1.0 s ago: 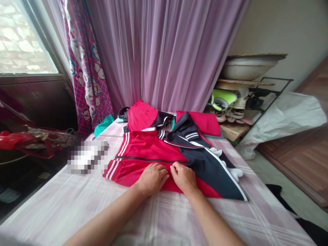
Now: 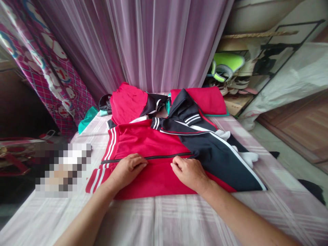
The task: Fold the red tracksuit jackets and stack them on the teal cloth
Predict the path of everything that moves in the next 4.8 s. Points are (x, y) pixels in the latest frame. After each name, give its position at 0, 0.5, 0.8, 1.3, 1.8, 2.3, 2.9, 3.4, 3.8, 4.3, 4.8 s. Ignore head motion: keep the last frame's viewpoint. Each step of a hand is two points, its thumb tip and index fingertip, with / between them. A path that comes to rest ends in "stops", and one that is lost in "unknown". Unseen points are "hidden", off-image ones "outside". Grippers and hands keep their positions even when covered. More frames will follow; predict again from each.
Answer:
left hand: (146, 163)/(148, 166) (142, 169)/(142, 170) (142, 163)/(140, 168) (163, 180)/(165, 168) (151, 176)/(154, 158) stops
right hand: (173, 163)/(175, 166) (174, 163)/(175, 165) (174, 163)/(175, 165) (178, 159)/(180, 162) (178, 159)/(180, 162) (193, 147)/(194, 150) (192, 148)/(192, 152) (204, 142)/(205, 146) (196, 146)/(197, 149) (191, 151)/(192, 153) (199, 145)/(200, 148)

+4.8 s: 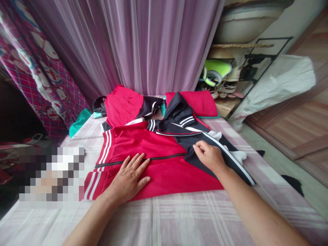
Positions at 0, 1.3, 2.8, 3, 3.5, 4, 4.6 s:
right hand: (194, 146)/(195, 149) (186, 135)/(185, 137) (194, 143)/(198, 151) (178, 154)/(183, 161) (193, 145)/(198, 153) (171, 160)/(177, 169) (183, 151)/(189, 159)

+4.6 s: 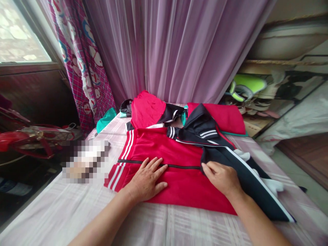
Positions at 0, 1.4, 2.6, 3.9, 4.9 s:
red and navy zip-up tracksuit jacket: (179, 161) (179, 160) (180, 160) (184, 166) (182, 169)
left hand: (168, 186)/(168, 166) (166, 183)/(168, 166) (170, 156)/(171, 149) (127, 166)/(134, 161) (117, 184)/(130, 175)
right hand: (204, 164)/(209, 174) (231, 160)/(234, 168) (223, 157)/(225, 168) (262, 198)/(247, 191) (287, 227)/(257, 208)

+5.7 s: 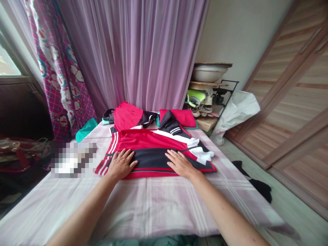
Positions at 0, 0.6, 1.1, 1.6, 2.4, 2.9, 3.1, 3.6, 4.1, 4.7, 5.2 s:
left hand: (136, 161)/(135, 153) (136, 160)/(134, 152) (133, 159)/(134, 156) (133, 160)/(135, 157) (132, 160)/(135, 157) (134, 159)/(135, 158) (134, 159)/(135, 158) (135, 161)/(135, 157) (134, 161)/(135, 157) (129, 150)/(129, 147) (121, 134)/(121, 133)
right hand: (168, 163)/(165, 154) (207, 145)/(197, 148) (228, 148)/(219, 148) (222, 148)/(215, 148) (218, 148)/(214, 148) (209, 142)/(208, 142) (193, 132)/(193, 132) (188, 135)/(189, 135) (176, 129)/(178, 124) (180, 120)/(180, 119) (199, 109)/(194, 114)

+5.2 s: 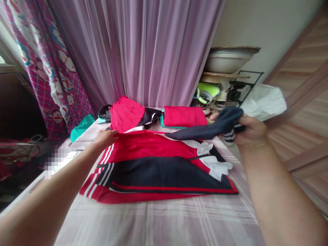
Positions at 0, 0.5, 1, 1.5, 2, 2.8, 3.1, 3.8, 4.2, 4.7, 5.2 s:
left hand: (118, 137)/(119, 135) (110, 145)/(118, 142) (109, 154)/(117, 149) (120, 146)/(120, 144) unknown
right hand: (228, 115)/(216, 120) (193, 139)/(197, 142) (206, 148)/(201, 149) (197, 135)/(197, 131) (198, 142)/(199, 140) (203, 146)/(202, 141) (206, 147)/(207, 141) (187, 141)/(184, 139) (205, 151)/(201, 148) (210, 159)/(204, 156) (208, 160)/(204, 156)

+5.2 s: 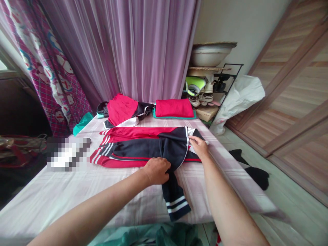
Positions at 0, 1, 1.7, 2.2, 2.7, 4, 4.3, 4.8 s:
left hand: (167, 174)/(167, 172) (122, 120)/(119, 121) (142, 144)/(143, 142) (153, 147)/(151, 149) (125, 135)/(124, 129) (139, 140)/(138, 133) (134, 132)/(133, 130) (119, 129)/(118, 128)
right hand: (190, 140)/(187, 137) (186, 136)/(185, 129) (172, 130)/(174, 132) (186, 132)/(183, 131) (174, 132)/(172, 132) (158, 141)/(159, 135) (177, 130)/(175, 127) (178, 128)/(176, 127)

